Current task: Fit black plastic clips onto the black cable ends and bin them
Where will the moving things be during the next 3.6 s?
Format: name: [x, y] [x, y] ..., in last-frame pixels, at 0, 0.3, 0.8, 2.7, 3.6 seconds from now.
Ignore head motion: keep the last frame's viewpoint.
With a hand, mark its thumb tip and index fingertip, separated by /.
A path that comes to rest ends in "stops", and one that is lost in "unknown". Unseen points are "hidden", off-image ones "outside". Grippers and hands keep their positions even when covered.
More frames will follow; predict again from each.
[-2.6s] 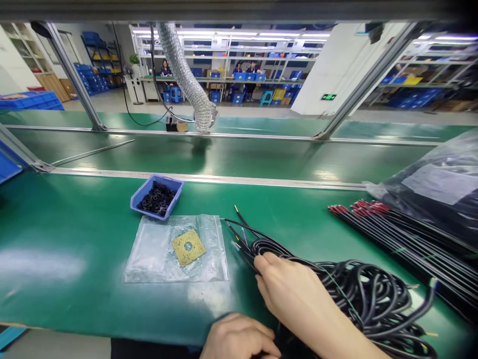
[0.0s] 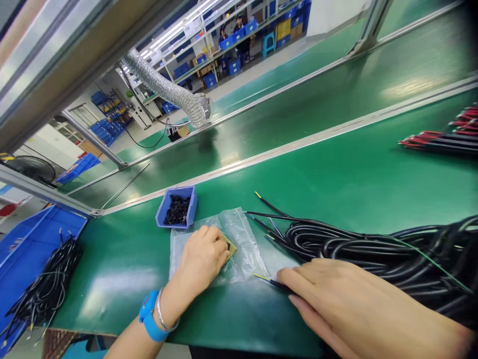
tied bundle of black cables: [381, 255] [413, 259] [438, 265] [468, 272] [431, 282]
black plastic clip: [226, 246] [241, 261] [256, 272] [290, 290] [293, 299]
left hand: [226, 250]/[224, 257] [236, 257]/[234, 270] [252, 276]/[250, 283] [303, 303]/[292, 293] [284, 299]/[269, 282]
right hand: [302, 292]/[293, 302] [299, 287]/[296, 297] [303, 286]/[288, 289] [301, 296]/[313, 304] [307, 296]/[313, 315]

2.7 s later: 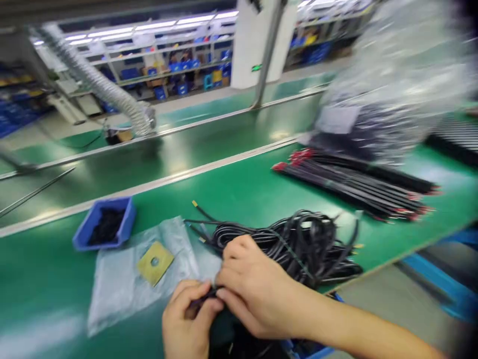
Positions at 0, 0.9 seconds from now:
tied bundle of black cables: [291, 247] [279, 258]
left hand: [220, 301]/[213, 294] [206, 303]/[197, 290]
right hand: [218, 295]/[227, 299] [222, 293]/[227, 309]

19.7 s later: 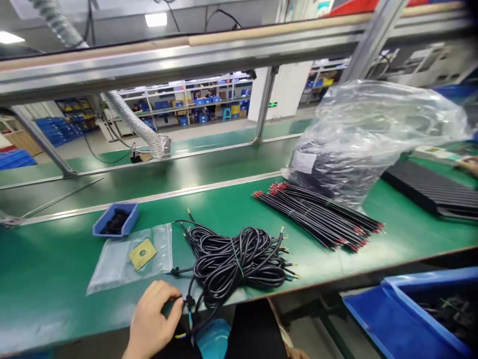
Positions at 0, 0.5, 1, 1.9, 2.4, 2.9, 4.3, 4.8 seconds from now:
tied bundle of black cables: [235, 259] [235, 259] [232, 265] [240, 246] [242, 238] [252, 243] [242, 241] [242, 239]
left hand: [179, 297]/[179, 302] [166, 286]/[169, 294] [220, 310]/[209, 271] [123, 222]/[128, 225] unknown

